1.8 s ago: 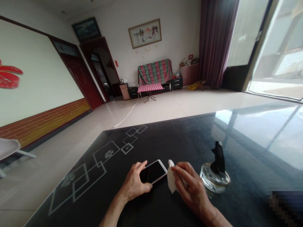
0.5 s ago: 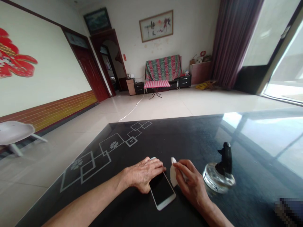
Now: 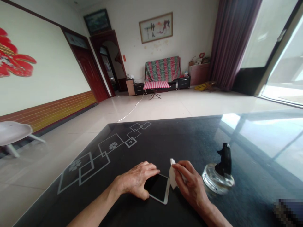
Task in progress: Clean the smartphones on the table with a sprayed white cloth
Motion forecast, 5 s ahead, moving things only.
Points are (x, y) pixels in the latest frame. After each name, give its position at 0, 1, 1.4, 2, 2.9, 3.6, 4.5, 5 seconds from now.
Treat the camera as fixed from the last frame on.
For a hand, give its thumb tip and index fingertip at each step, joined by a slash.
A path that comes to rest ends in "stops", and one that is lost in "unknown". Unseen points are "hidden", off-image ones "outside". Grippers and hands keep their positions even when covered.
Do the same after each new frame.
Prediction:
white smartphone: (155, 186) (150, 173) (151, 174) (152, 176) (151, 174) (151, 173) (150, 174) (152, 177)
white cloth: (173, 175) (171, 176) (171, 181) (171, 177) (172, 176) (166, 188) (166, 184) (170, 180)
left hand: (148, 197)/(163, 173) (142, 184)/(153, 162) (143, 185)/(154, 162) (145, 188)/(156, 164) (143, 184)/(154, 162) (140, 183)/(153, 162) (141, 184)/(153, 161) (143, 189)/(155, 164)
right hand: (177, 171)/(172, 167) (176, 174)/(170, 166) (174, 175)/(168, 170) (176, 174)/(170, 168) (178, 173)/(172, 167) (171, 184)/(164, 173) (172, 187)/(165, 175) (176, 176)/(170, 168)

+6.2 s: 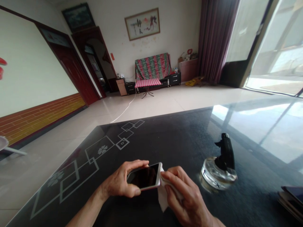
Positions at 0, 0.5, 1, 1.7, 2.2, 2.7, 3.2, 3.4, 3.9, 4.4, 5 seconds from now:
white smartphone: (145, 178) (149, 184) (146, 179) (143, 173) (141, 180) outside outside outside outside outside outside
white cloth: (163, 192) (170, 181) (164, 191) (167, 175) (165, 184) (172, 176) stops
stack of smartphones with a dark one on top: (293, 202) (293, 202) (293, 202) (293, 202) (293, 202) (293, 202) (293, 202) (293, 202) (293, 202) (293, 202) outside
left hand: (138, 193)/(149, 163) (141, 201)/(152, 168) (139, 196)/(151, 165) (136, 187)/(145, 161) (134, 196)/(145, 162) outside/(159, 196) outside outside outside/(302, 179) outside/(274, 179) outside
right hand: (170, 188)/(161, 174) (175, 175)/(167, 166) (170, 185)/(162, 174) (173, 172)/(171, 167) (165, 196)/(156, 177) outside/(154, 217) outside unknown

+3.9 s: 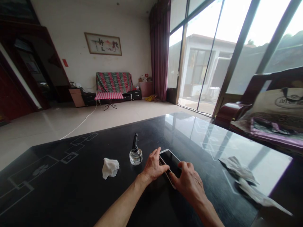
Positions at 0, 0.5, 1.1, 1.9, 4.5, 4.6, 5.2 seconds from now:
white smartphone: (171, 164) (171, 163) (172, 166) (171, 167) hidden hidden outside
stack of smartphones with a dark one on top: (169, 176) (169, 176) (175, 180) (174, 178) outside outside outside
left hand: (168, 167)/(161, 147) (165, 163)/(158, 152) (165, 163)/(166, 167) (167, 168)/(167, 167) outside outside outside
right hand: (173, 169)/(178, 167) (170, 172)/(177, 166) (176, 161)/(174, 161) (172, 163)/(172, 167) outside outside outside

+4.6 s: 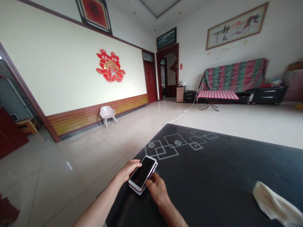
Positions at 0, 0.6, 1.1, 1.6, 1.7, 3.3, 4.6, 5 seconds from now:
white cloth: (276, 205) (276, 205) (276, 205) (276, 205) (276, 205) (276, 205) (241, 190) (243, 190)
stack of smartphones with a dark one on top: (144, 181) (144, 177) (144, 176) (145, 175) (145, 176) (147, 177) stops
left hand: (143, 165)/(143, 163) (146, 167)/(141, 157) (136, 178)/(126, 164) (140, 186)/(129, 164) (139, 186)/(129, 164) unknown
right hand: (147, 180)/(146, 177) (147, 186)/(145, 171) (159, 165)/(158, 156) (154, 167)/(153, 157) (154, 167)/(153, 157) (215, 189)/(207, 175) (266, 198)/(255, 192) (262, 197)/(257, 188)

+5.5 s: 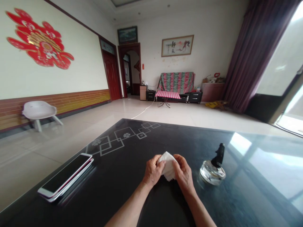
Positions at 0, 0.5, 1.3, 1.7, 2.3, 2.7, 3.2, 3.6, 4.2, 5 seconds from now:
white smartphone: (67, 173) (67, 173) (69, 171) (69, 171) (65, 170) (129, 175) (152, 183) (153, 185) (155, 189) (156, 195)
white cloth: (168, 165) (175, 159) (180, 164) (180, 164) (180, 164) (180, 164) (180, 164) (180, 164) (180, 164) (175, 163)
left hand: (163, 161)/(165, 158) (148, 156)/(153, 153) (65, 190)/(58, 170) (65, 184)/(57, 170) (61, 183)/(52, 168) (124, 189)/(120, 168) (148, 198)/(143, 174) (146, 203)/(142, 179) (149, 209)/(147, 181) (166, 163)/(166, 155)
right hand: (174, 158)/(173, 155) (170, 156)/(168, 152) (93, 161)/(91, 153) (91, 160)/(90, 153) (91, 159)/(91, 151) (144, 167)/(145, 159) (165, 181)/(163, 170) (167, 183)/(163, 169) (168, 186)/(163, 170) (182, 169)/(178, 162)

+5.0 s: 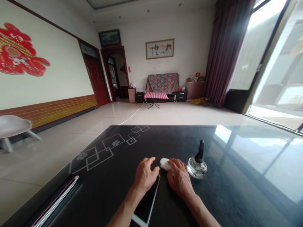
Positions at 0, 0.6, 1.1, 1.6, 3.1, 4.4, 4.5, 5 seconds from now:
white cloth: (166, 164) (167, 169) (162, 169) (160, 172) (159, 157) (161, 154) (161, 154) (157, 151)
clear spray bottle with black nozzle: (198, 164) (198, 164) (198, 164) (198, 164) (198, 163) (173, 174) stops
left hand: (156, 167)/(156, 158) (161, 166)/(154, 154) (158, 161)/(158, 163) (157, 160)/(155, 155) (158, 149)/(158, 151) (158, 147)/(160, 150) (158, 147)/(159, 149) (152, 144)/(154, 146)
right hand: (171, 170)/(167, 163) (173, 157)/(171, 156) (172, 158)/(169, 156) (164, 168)/(165, 154) (194, 158)/(203, 143) (168, 166)/(162, 156) (167, 167)/(161, 157) (166, 170)/(161, 162)

